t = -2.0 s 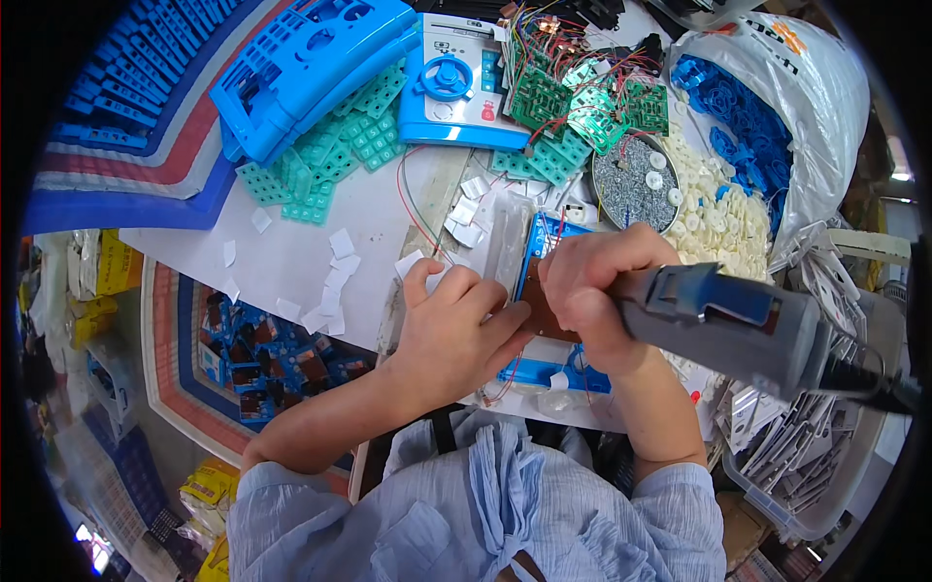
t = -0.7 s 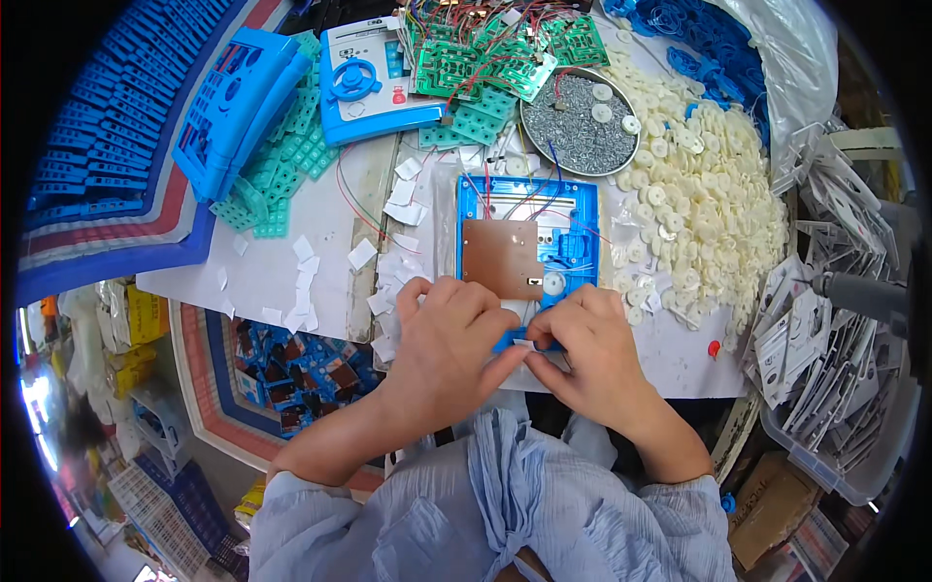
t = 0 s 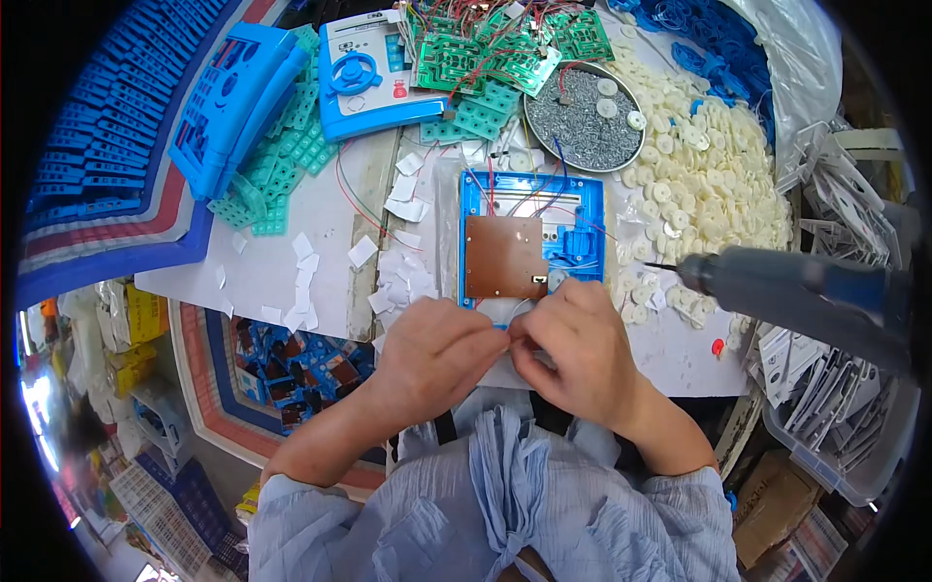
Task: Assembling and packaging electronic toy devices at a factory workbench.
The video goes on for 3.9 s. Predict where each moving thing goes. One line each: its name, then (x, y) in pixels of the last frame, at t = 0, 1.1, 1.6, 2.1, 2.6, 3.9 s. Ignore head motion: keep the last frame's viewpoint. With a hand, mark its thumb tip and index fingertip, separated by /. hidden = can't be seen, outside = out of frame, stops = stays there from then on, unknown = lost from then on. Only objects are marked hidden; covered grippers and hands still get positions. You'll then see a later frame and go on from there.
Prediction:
left hand: (492, 348)/(499, 333) (501, 339)/(500, 342) (509, 326)/(509, 357) (502, 336)/(507, 356) (507, 344)/(505, 353) (504, 335)/(504, 346)

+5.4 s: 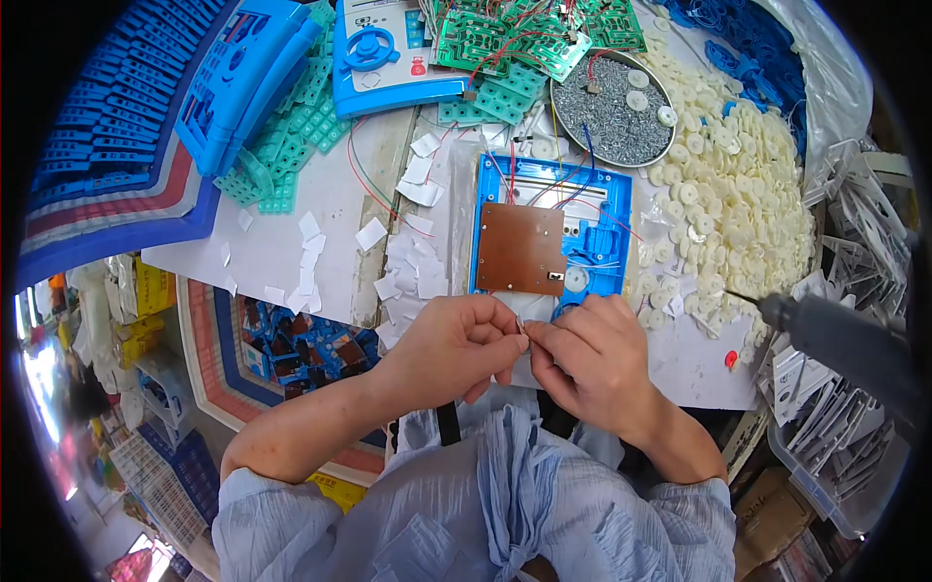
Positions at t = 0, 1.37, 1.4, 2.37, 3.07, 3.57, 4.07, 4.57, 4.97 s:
left hand: (519, 342)/(516, 344) (508, 339)/(511, 340) (507, 337)/(510, 340) (534, 338)/(524, 336) (511, 336)/(511, 326) (507, 346)/(510, 337) (494, 338)/(508, 328) (476, 338)/(495, 326) (470, 341)/(490, 327)
right hand: (540, 353)/(536, 331) (536, 354)/(534, 334) (536, 354)/(535, 334) (549, 332)/(546, 324) (550, 340)/(545, 325) (537, 342)/(534, 314) (532, 328)/(542, 319) (535, 333)/(534, 313) (530, 341)/(527, 310)

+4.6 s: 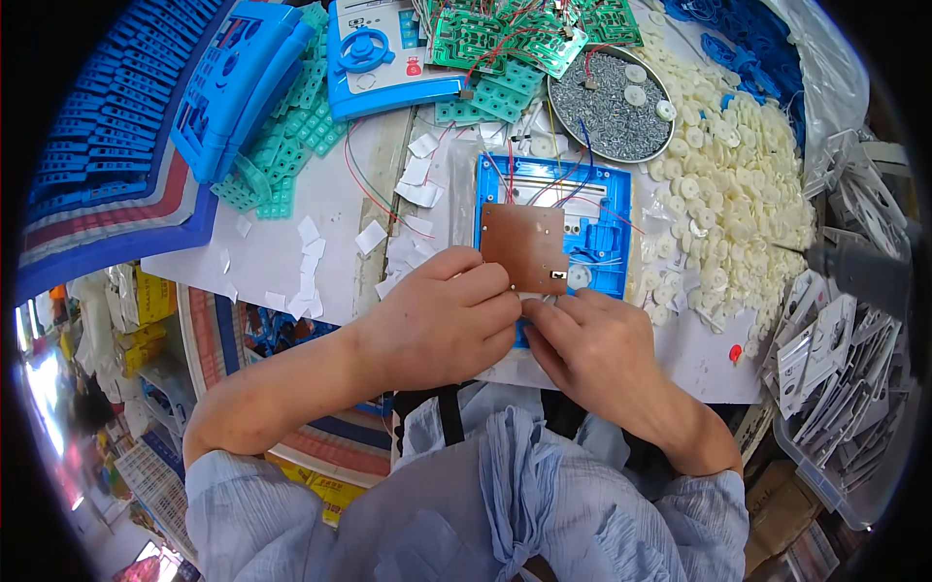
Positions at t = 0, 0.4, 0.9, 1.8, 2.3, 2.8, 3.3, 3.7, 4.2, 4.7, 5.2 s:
small switch with red wires: hidden hidden hidden (445, 347) (433, 308) (419, 259) (464, 286) (539, 324) (578, 346) (596, 347) (587, 343)
left hand: (479, 338)/(498, 326) (473, 342)/(492, 327) (489, 325)/(494, 310) (445, 322)/(429, 301) (457, 334)/(443, 329) (449, 257)/(440, 248) (483, 289)/(495, 264) (533, 340)/(534, 314) (562, 350)/(567, 341) (573, 352)/(575, 344) (559, 356)/(576, 344)
right hand: (539, 333)/(537, 312) (534, 341)/(530, 309) (525, 363)/(526, 312) (530, 362)/(521, 303) (524, 367)/(506, 298) (539, 364)/(508, 309) (527, 361)/(513, 298) (582, 367)/(566, 317) (644, 330)/(631, 312) (599, 358)/(605, 341) (597, 358)/(600, 349)

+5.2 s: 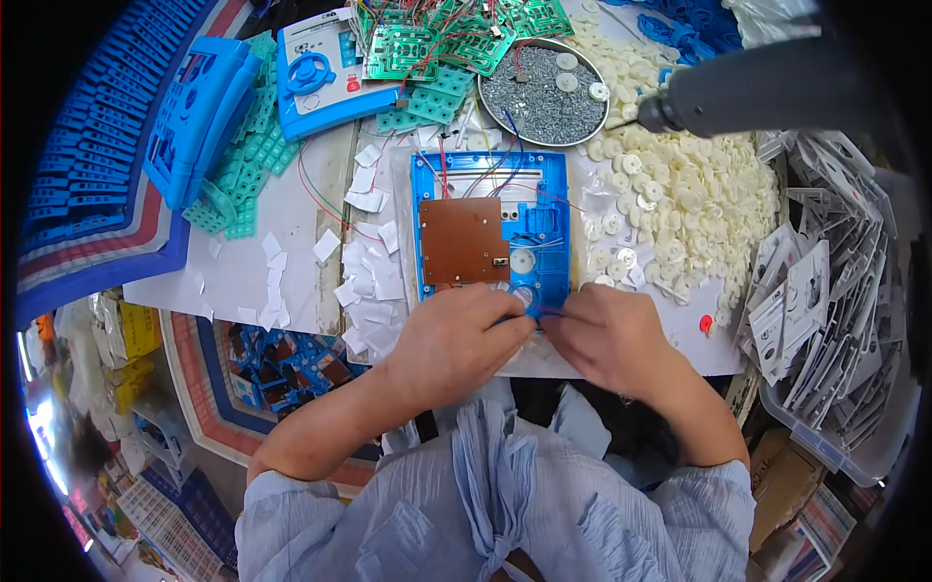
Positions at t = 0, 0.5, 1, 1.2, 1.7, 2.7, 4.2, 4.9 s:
thin red wire lead: (565, 202) (565, 202) (565, 202) (565, 202) hidden hidden (526, 201) (526, 190)
left hand: (516, 342)/(530, 327) (498, 355)/(537, 324) (496, 338)/(531, 310) (444, 263)/(457, 241) (501, 186)/(492, 175) (473, 179)/(469, 166) (491, 200)/(495, 191) (495, 191)/(500, 186)
right hand: (556, 340)/(557, 331) (562, 328)/(561, 322) (562, 325)/(563, 303) (521, 381)/(511, 355) (537, 241)/(541, 233) (485, 297)/(475, 278) (565, 209)/(560, 201) (539, 212)/(547, 203)

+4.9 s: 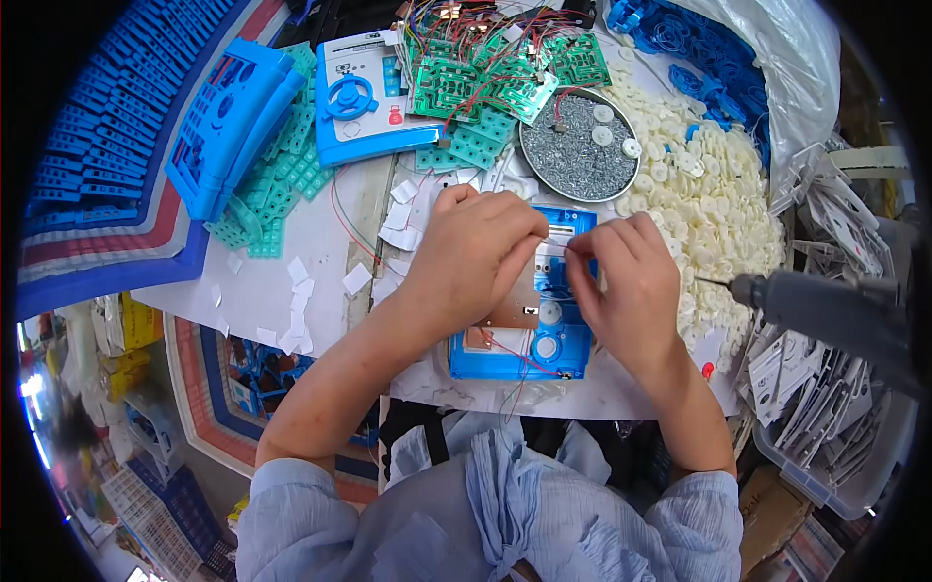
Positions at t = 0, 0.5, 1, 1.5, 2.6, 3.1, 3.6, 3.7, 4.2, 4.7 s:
small black switch with wires: (448, 194) (448, 194) (448, 194) (448, 194) (448, 194) (448, 194) (448, 194) (451, 196) (522, 244) (509, 229)
thin red wire lead: (558, 244) (549, 254) (546, 263) hidden hidden hidden hidden hidden hidden hidden
left hand: (530, 244)/(535, 239) (530, 246)/(537, 237) (532, 248)/(536, 241) (538, 269)/(541, 256) (525, 249)/(528, 233) (526, 257)/(523, 249) (461, 201)/(437, 198) (468, 205)/(451, 200) (514, 254)/(511, 241) (506, 243)/(505, 230)
right hand: (569, 266)/(579, 261) (563, 285)/(564, 274) (559, 285)/(557, 268) (582, 310)/(582, 265) (567, 328)/(569, 292) (551, 311)/(550, 267) (544, 327)/(544, 274) (546, 326)/(546, 274) (539, 262)/(548, 247) (525, 243)/(532, 233)

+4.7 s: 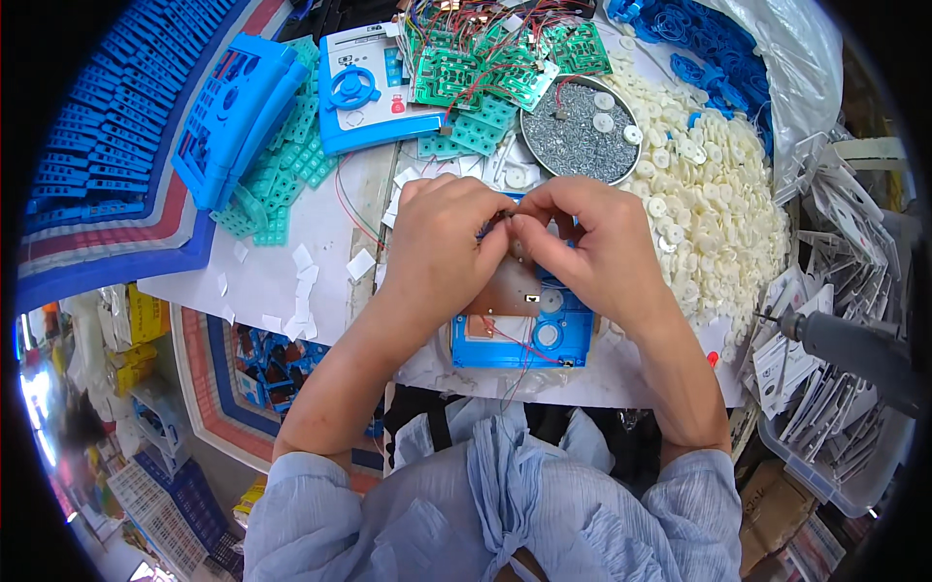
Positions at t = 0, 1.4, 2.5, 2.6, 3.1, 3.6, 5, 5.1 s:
small black switch with wires: (508, 212) hidden (499, 237) (501, 241) (517, 249) (523, 247) hidden hidden
long black plastic part: hidden outside (533, 292) (520, 293) (522, 282) (527, 284) (502, 287) (500, 287)
left hand: (506, 228)/(505, 214) (513, 264)/(513, 251) (482, 243)/(487, 232) (484, 249)/(490, 238) (494, 262)/(499, 249) (491, 276)/(486, 261) (490, 255)/(472, 257) (494, 252)/(476, 253)
right hand: (524, 226)/(531, 217) outside (560, 322)/(553, 257) (554, 318)/(546, 260) (548, 307)/(549, 256) (540, 311)/(542, 256) (547, 310)/(521, 255) (548, 308)/(522, 255)

